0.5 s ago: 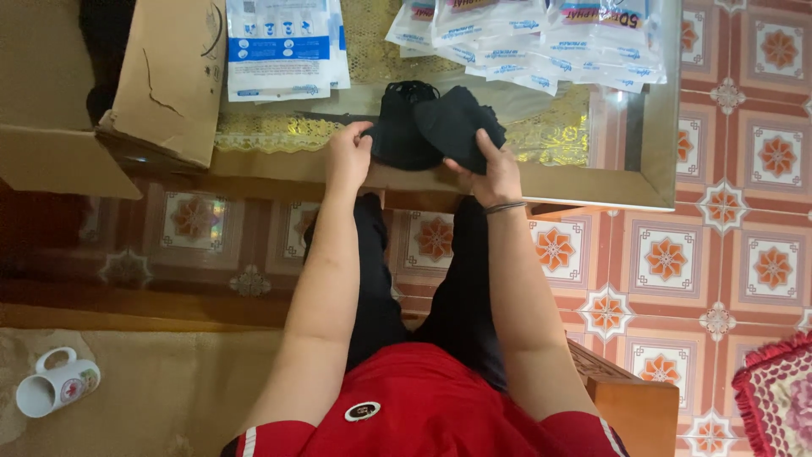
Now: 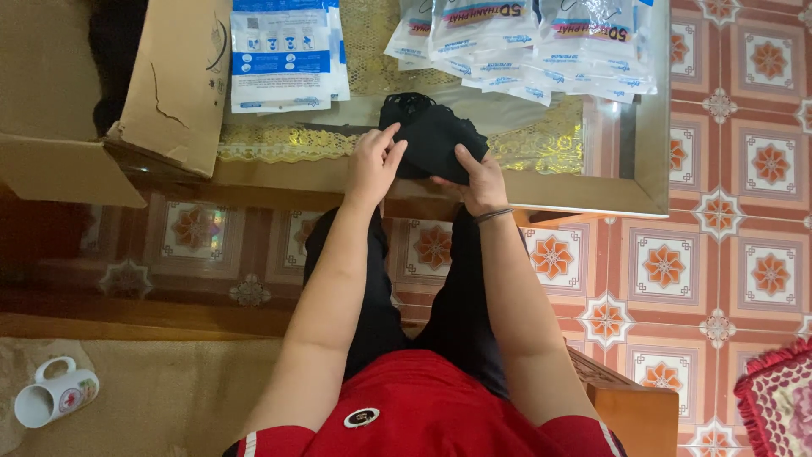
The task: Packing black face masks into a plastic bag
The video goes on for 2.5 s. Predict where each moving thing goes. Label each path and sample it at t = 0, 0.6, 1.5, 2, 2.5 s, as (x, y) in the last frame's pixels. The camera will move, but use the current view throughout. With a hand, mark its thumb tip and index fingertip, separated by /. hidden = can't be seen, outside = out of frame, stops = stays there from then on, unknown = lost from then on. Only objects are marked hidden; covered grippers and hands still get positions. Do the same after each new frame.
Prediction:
bunch of black face masks: (444, 142) (446, 144) (473, 132) (462, 136) (457, 136)
single black face mask: (435, 140) (431, 140) (404, 139) stops
left hand: (405, 142)/(399, 126) (405, 148)/(402, 133) (370, 144)/(372, 135) (411, 165)/(372, 106) (414, 180)/(379, 111)
right hand: (456, 143)/(455, 142) (455, 142)/(453, 140) (490, 137)/(492, 136) (484, 133)/(482, 135) (482, 133)/(475, 135)

